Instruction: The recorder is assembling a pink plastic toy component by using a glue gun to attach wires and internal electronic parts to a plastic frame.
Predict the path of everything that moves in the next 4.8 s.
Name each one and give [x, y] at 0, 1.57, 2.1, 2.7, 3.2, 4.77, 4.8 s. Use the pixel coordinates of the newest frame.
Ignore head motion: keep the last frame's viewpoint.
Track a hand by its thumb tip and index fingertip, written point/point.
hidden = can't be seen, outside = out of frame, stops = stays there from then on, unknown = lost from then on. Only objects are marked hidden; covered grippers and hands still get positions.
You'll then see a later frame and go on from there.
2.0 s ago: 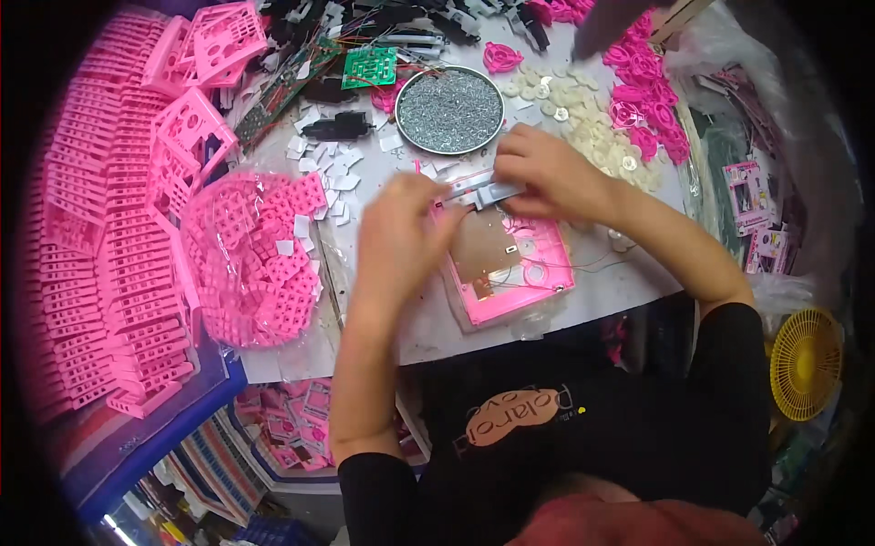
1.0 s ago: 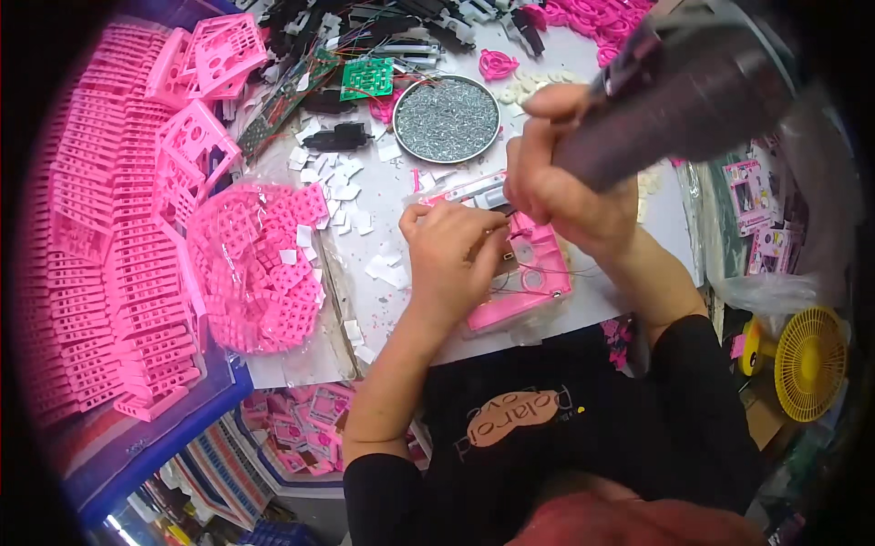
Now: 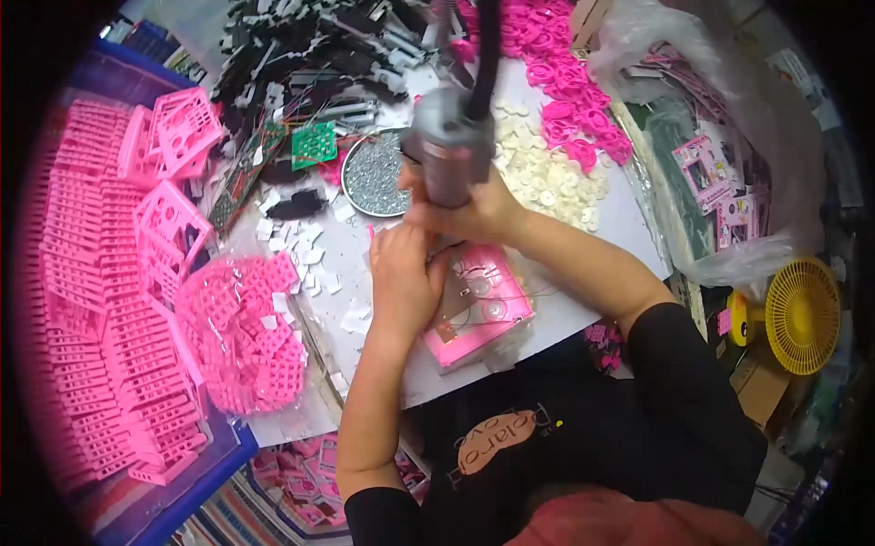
electric screwdriver: [451, 153] [508, 38] stops
pink toy panel frame: hidden hidden hidden [362, 336] [405, 290] [426, 293] [426, 294]
printed cartoon card: hidden hidden hidden [694, 172] [706, 162] [409, 321] [409, 322]
left hand: [445, 255]/[434, 228] [221, 333]/[175, 315] [87, 308]/[84, 315] [295, 352]/[295, 331] [391, 370]/[386, 340] [412, 331]/[339, 293] [414, 330]/[342, 291]
right hand: [412, 222]/[401, 181] [499, 259]/[474, 243] [578, 257]/[575, 244] [704, 172]/[711, 153] [730, 155]/[721, 135] [463, 330]/[424, 289] [464, 330]/[425, 289]

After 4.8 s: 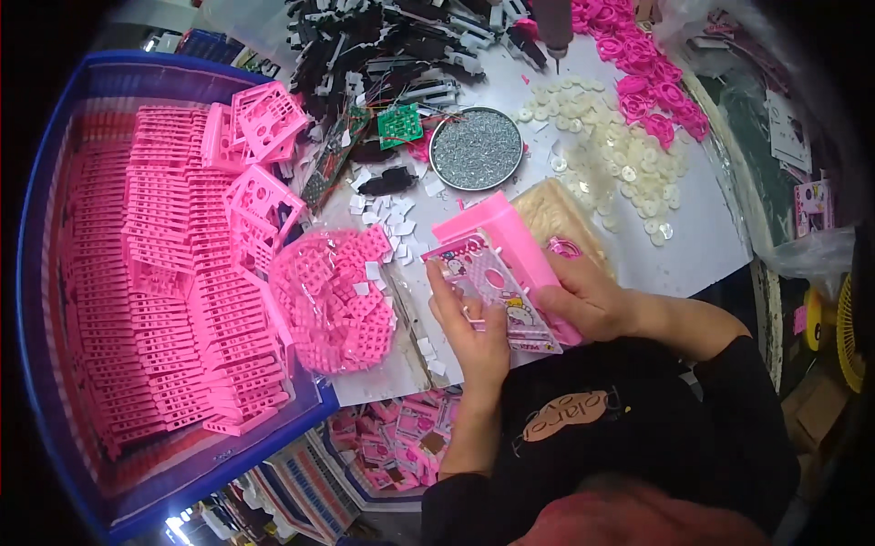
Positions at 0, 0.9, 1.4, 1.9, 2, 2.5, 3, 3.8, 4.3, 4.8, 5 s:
pink toy panel frame: [506, 266] [505, 274] [478, 268] [467, 275] [463, 278] [465, 250] [544, 271] [539, 257] [487, 234] [440, 240] [432, 248]
printed cartoon card: [489, 293] [496, 297] [468, 294] [465, 298] [461, 300] [467, 269] hidden hidden [503, 239] [451, 256] [445, 261]
left hand: [496, 302]/[428, 264] [498, 304]/[433, 274] [388, 289]/[411, 266] [363, 295]/[389, 268] [363, 292]/[395, 266] [402, 303]/[434, 273] [488, 295]/[503, 266] [557, 311]/[558, 280] [449, 290]/[449, 282] [432, 257]/[400, 242] [430, 263]/[397, 248]
right hand: [539, 301]/[504, 262] [539, 330]/[487, 269] [546, 326]/[508, 287] [539, 335]/[514, 296] [539, 343]/[512, 302] [539, 319]/[515, 279] [590, 253]/[559, 229] [586, 229]/[559, 206] [529, 217]/[498, 168] [471, 244]/[451, 207] [472, 255]/[459, 220]

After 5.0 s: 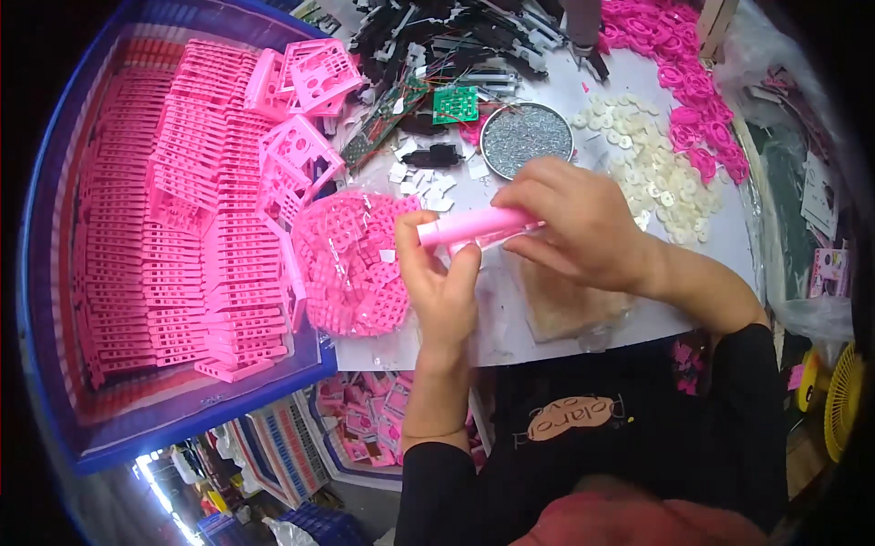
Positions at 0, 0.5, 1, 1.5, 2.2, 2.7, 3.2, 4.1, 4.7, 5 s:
pink toy panel frame: [476, 227] [489, 230] [490, 244] [521, 256] [539, 346] [542, 345] [529, 211] [568, 258] [568, 255] [560, 253]
printed cartoon card: [485, 242] [496, 242] [499, 259] [521, 312] [546, 374] [541, 363] [537, 244] hidden hidden hidden
left hand: [468, 241]/[439, 220] [482, 254]/[452, 218] [500, 268]/[463, 236] [519, 283]/[491, 248] [530, 352]/[525, 308] [524, 349]/[521, 322] [473, 300]/[461, 244] [567, 309]/[579, 274] [575, 271]/[572, 247] [578, 261]/[584, 277]
right hand: [514, 242]/[510, 205] [522, 243]/[514, 201] [513, 259]/[512, 212] [536, 273]/[548, 236] [553, 354]/[547, 342] [563, 358]/[545, 311] [599, 248]/[587, 216] [627, 182]/[625, 168] [602, 167]/[599, 158] [594, 281]/[596, 267]

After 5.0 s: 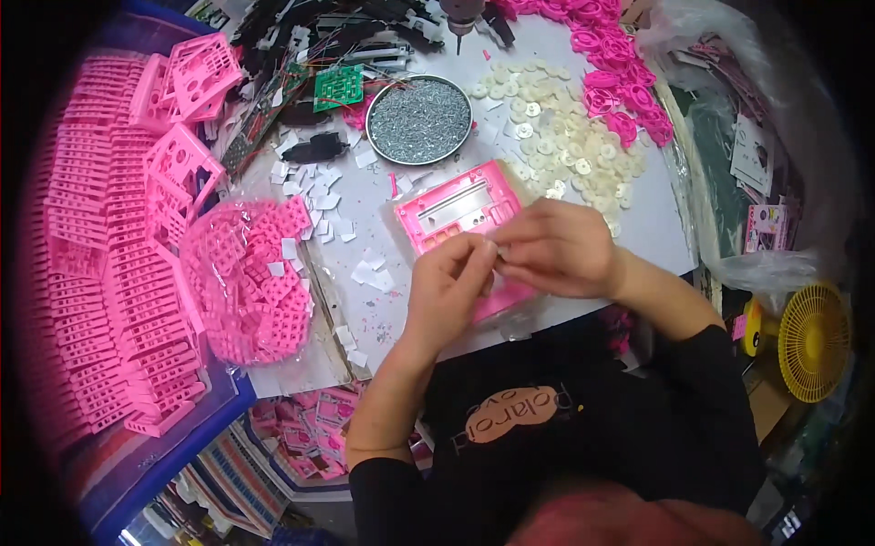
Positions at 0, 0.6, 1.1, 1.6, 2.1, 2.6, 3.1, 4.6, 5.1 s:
electric screwdriver: [462, 14] [462, 14] [462, 14] [462, 14] [500, 27] [532, 41] [673, 188] [658, 187] [592, 220]
small white plastic disc: [498, 250] [514, 233] hidden hidden hidden [503, 245] stops
left hand: [489, 246]/[498, 261] [489, 288]/[490, 254] [488, 286]/[489, 253] [487, 287]/[488, 253] [491, 286]/[489, 253] [421, 132]/[412, 133] [497, 269]/[500, 258] [505, 294]/[504, 251] [495, 286]/[498, 267]
right hand: [510, 267]/[511, 252] [522, 244]/[524, 231] [509, 236]/[503, 224] [505, 234]/[502, 221] [508, 239]/[510, 223] outside [543, 276]/[538, 217] [534, 238]/[540, 189] [495, 260]/[499, 243]

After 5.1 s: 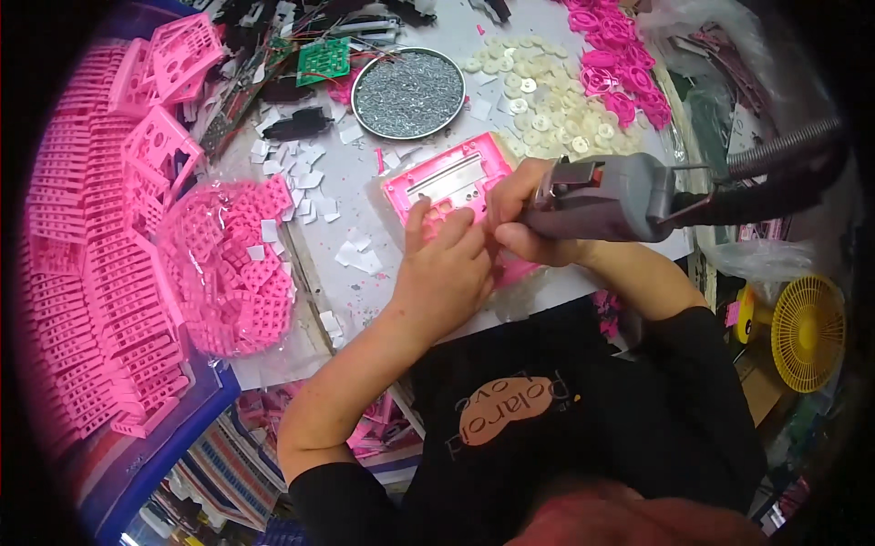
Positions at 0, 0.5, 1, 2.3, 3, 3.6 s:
electric screwdriver: [595, 201] [661, 117] [575, 181] [644, 134] hidden hidden
small white plastic disc: [497, 226] [497, 226] [497, 226] [497, 226] [508, 213] [518, 202]
left hand: [488, 269]/[491, 250] [470, 266]/[484, 241] [451, 247]/[453, 226] [474, 238]/[456, 205] [480, 207]/[446, 146] [469, 203]/[453, 150]
right hand: [491, 241]/[495, 222] [539, 190]/[526, 137] [486, 231]/[482, 196] [509, 199]/[504, 141] [510, 225]/[510, 213] [527, 198]/[535, 190]

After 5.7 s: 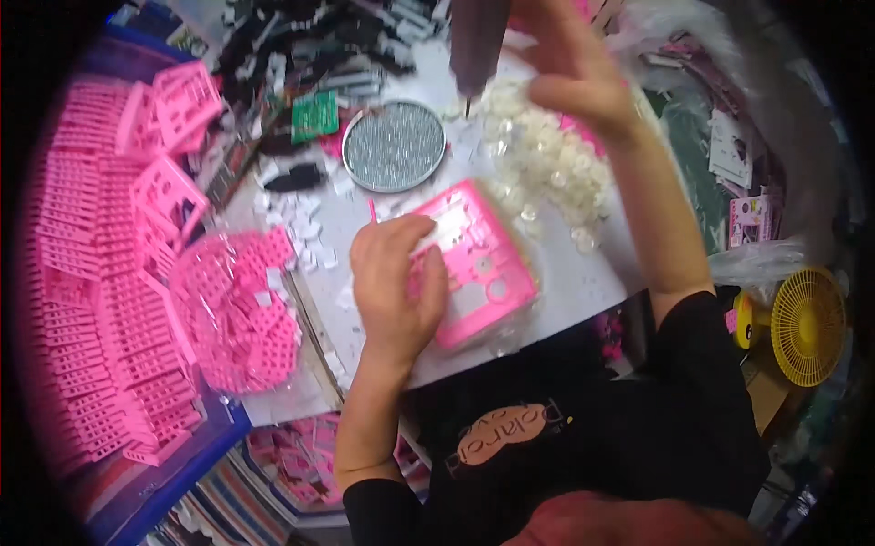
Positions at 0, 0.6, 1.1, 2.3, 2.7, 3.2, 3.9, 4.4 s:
electric screwdriver: [477, 41] [402, 39] [619, 73] [626, 147] [619, 178] [601, 247] [550, 36] hidden
pink toy panel frame: [462, 263] [462, 263] [462, 263] [452, 254] [449, 256] [442, 259] [438, 271] [438, 271]
left hand: [434, 255]/[429, 229] [470, 40]/outside [485, 248]/[479, 241] [481, 319]/[484, 273] [462, 313]/[474, 276] [469, 303]/[468, 288] [282, 245]/[273, 244] [401, 317]/[413, 314]
right hand: [497, 70]/[488, 18] [379, 158]/[369, 73] [483, 183]/[460, 91] [527, 205]/[516, 115] [481, 266]/[473, 204] [476, 285]/[477, 261] [513, 122]/[532, 42] [494, 297]/[474, 286]

